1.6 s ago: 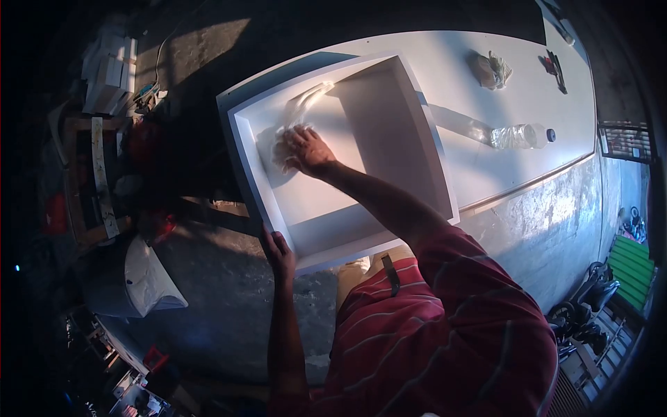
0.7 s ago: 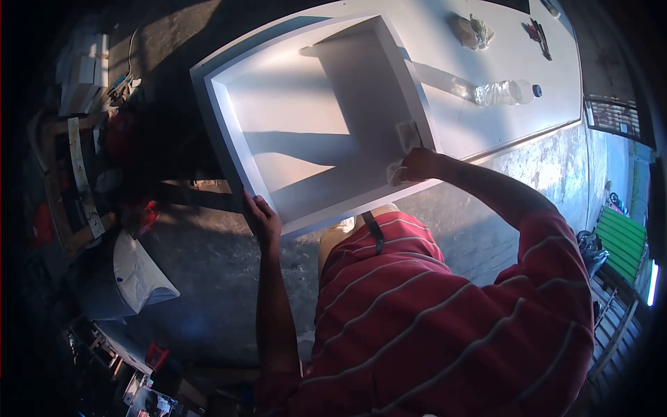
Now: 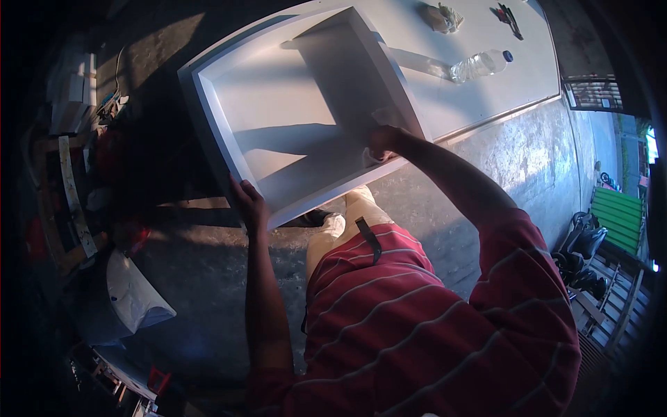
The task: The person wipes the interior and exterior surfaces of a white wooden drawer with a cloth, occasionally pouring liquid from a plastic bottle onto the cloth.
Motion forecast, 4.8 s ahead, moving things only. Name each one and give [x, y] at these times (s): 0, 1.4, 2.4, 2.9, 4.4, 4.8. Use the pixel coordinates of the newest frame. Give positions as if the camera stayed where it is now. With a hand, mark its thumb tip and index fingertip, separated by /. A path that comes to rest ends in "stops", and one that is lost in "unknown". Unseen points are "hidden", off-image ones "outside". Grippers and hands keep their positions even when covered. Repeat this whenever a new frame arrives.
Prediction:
white wiping cloth: [376, 141] [454, 115] [398, 136] [286, 187] [336, 79] [327, 35]
right hand: [375, 155]/[378, 151] [458, 115]/[461, 103] [384, 146]/[386, 147] [295, 177]/[291, 170] [346, 92]/[340, 75] [316, 49]/[319, 30]

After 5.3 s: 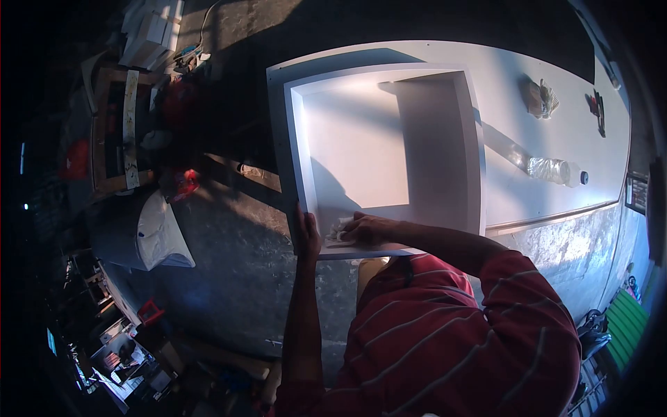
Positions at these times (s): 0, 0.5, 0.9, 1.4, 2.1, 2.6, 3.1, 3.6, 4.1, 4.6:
white wiping cloth: [342, 231] [324, 202] [384, 232] [337, 239] [320, 144] [311, 105] [440, 93] [331, 104] [329, 103] [329, 113]
right hand: [354, 226]/[342, 230] [322, 214]/[319, 207] [385, 234]/[391, 234] [344, 238]/[345, 237] [315, 156]/[311, 154] [313, 111]/[307, 98] [437, 87]/[440, 80] [310, 104]/[309, 94] [308, 111]/[303, 98] [309, 122]/[305, 113]

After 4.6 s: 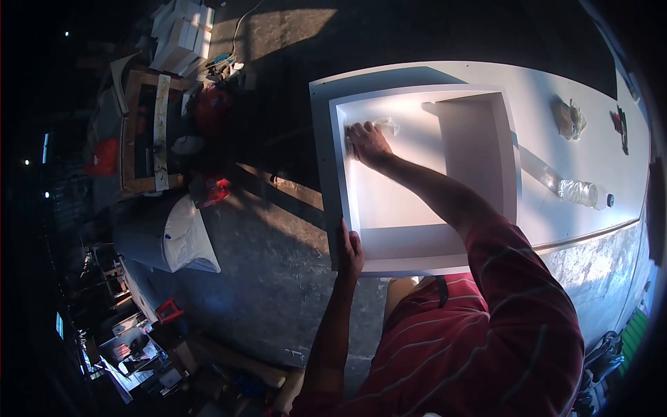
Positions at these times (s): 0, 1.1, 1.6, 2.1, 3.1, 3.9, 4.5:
white wiping cloth: [373, 131] [474, 96] [441, 104] [474, 111] [516, 166] [465, 140] [381, 123]
right hand: [354, 140]/[350, 131] [479, 93]/[471, 80] [439, 118]/[445, 101] [477, 119]/[474, 117] [508, 180]/[516, 159] [465, 142]/[477, 131] [390, 137]/[390, 119]

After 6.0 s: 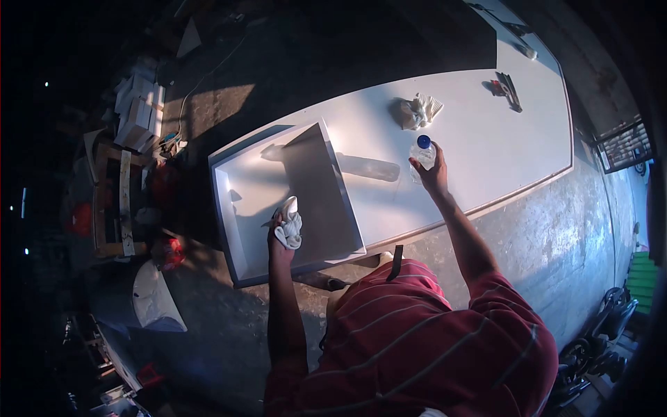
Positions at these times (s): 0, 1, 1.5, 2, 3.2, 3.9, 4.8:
white wiping cloth: [290, 223] [284, 190] [288, 195] [283, 199] [328, 204] [307, 214] [274, 174]
clear plastic bottle with blue cap: [423, 158] [337, 198] [335, 200] [335, 200] [440, 157] stops
left hand: [278, 213]/[287, 207] [264, 188]/[278, 176] [267, 189]/[280, 179] [266, 193]/[277, 182] [330, 219]/[328, 208] [225, 251]/[218, 242] [233, 252]/[232, 249]
right hand: [410, 157]/[428, 138] [320, 206]/[319, 180] [318, 208]/[317, 183] [319, 211]/[318, 184] [432, 155]/[455, 142] [343, 215]/[346, 200] [270, 177]/[277, 162]

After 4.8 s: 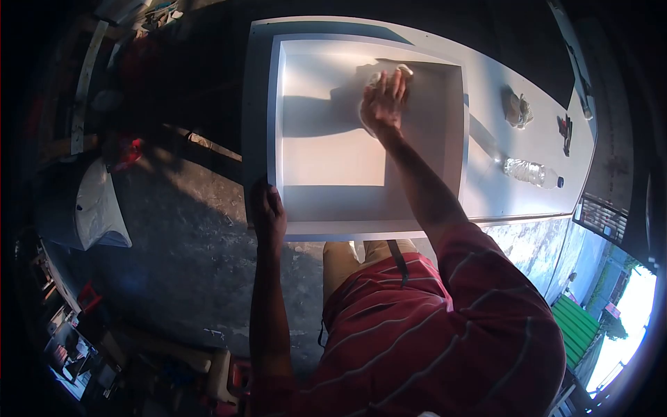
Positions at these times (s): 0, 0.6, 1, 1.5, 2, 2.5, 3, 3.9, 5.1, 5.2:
white wiping cloth: [381, 92] [429, 103] [315, 75] [351, 159] [396, 173] [436, 145] [424, 126] [299, 55] [447, 213] [451, 206]
right hand: [367, 92]/[382, 76] [408, 103]/[422, 85] [301, 102]/[302, 77] [358, 178]/[344, 159] [407, 193]/[396, 173] [429, 158]/[422, 138] [426, 126]/[421, 109] [302, 47]/[284, 31] [454, 217]/[454, 205] [457, 202]/[458, 185]

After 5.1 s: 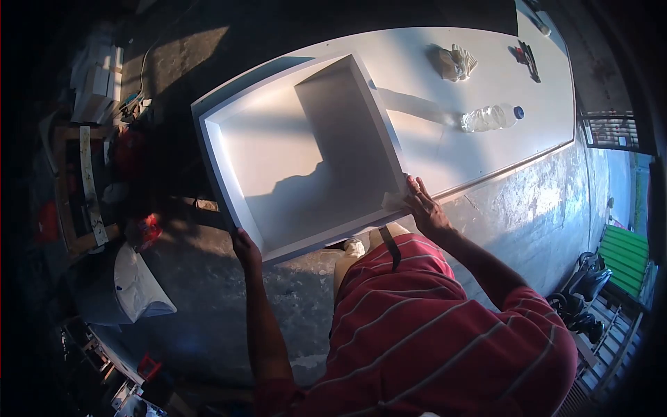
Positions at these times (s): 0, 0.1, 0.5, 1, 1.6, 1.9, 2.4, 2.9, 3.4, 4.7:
white wiping cloth: [397, 198] [397, 190] [344, 70] [328, 88] [236, 136] [338, 85] [266, 232] [226, 165] [203, 138] [297, 228]
right hand: [412, 198]/[405, 188] [408, 183]/[400, 168] [345, 73]/[350, 46] [327, 94]/[321, 81] [244, 155]/[234, 143] [322, 96]/[321, 79] [268, 229]/[257, 230] [226, 184]/[225, 160] [205, 158]/[198, 149] [302, 226]/[297, 226]

